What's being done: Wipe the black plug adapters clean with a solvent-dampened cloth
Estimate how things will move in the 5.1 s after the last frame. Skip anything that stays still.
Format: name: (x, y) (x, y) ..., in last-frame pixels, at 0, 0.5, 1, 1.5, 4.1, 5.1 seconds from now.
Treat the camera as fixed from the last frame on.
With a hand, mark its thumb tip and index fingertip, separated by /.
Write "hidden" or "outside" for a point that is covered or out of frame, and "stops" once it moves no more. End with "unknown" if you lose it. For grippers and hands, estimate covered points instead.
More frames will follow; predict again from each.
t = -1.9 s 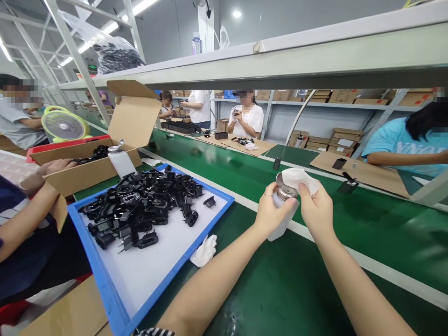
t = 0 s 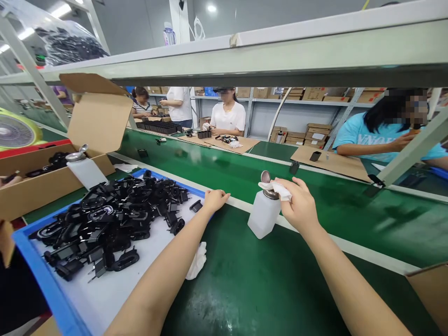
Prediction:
white wiping cloth: (278, 189) (288, 181) (292, 186) (295, 192) hidden (245, 263)
black adapter body with exposed circuit board: (142, 153) (142, 153) (142, 153) (142, 153) (142, 153) (205, 173)
left hand: (230, 193)/(224, 200) (229, 194)/(224, 199) (228, 197)/(225, 201) (213, 182)/(207, 178) unknown
right hand: (285, 191)/(272, 183) (287, 183)/(281, 178) unknown

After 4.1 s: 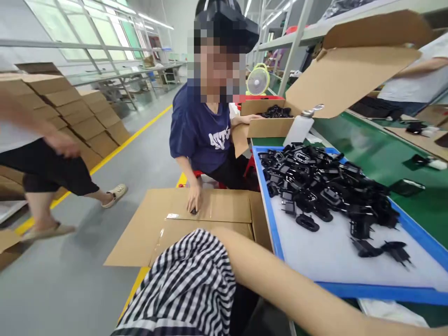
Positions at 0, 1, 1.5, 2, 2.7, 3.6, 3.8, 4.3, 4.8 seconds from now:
white wiping cloth: hidden outside outside (363, 287) outside outside outside outside outside
black adapter body with exposed circuit board: (407, 188) outside (429, 318) (313, 283) (308, 280) (290, 246) (292, 261) (318, 304) outside
black two-pin plug cap: hidden hidden (364, 246) (364, 246) (364, 246) (364, 246) (364, 246) (335, 225) (364, 238)

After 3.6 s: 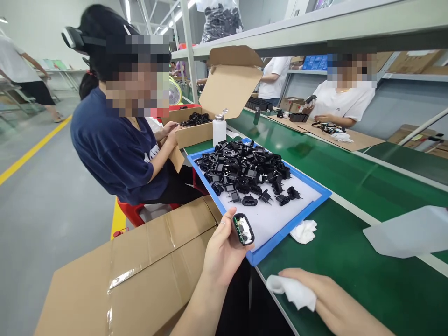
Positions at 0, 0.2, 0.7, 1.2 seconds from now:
white wiping cloth: (293, 290) (329, 284) (330, 279) (330, 272)
black adapter body with exposed circuit board: (242, 230) (247, 241) (271, 259) (301, 282)
black two-pin plug cap: (282, 199) (282, 199) (265, 193) (278, 194)
left hand: (230, 217)/(234, 209) (242, 228)/(241, 222) unknown
right hand: (302, 285)/(275, 275) (329, 272)/(321, 275) (263, 201)/(259, 191) (276, 196)/(280, 181)

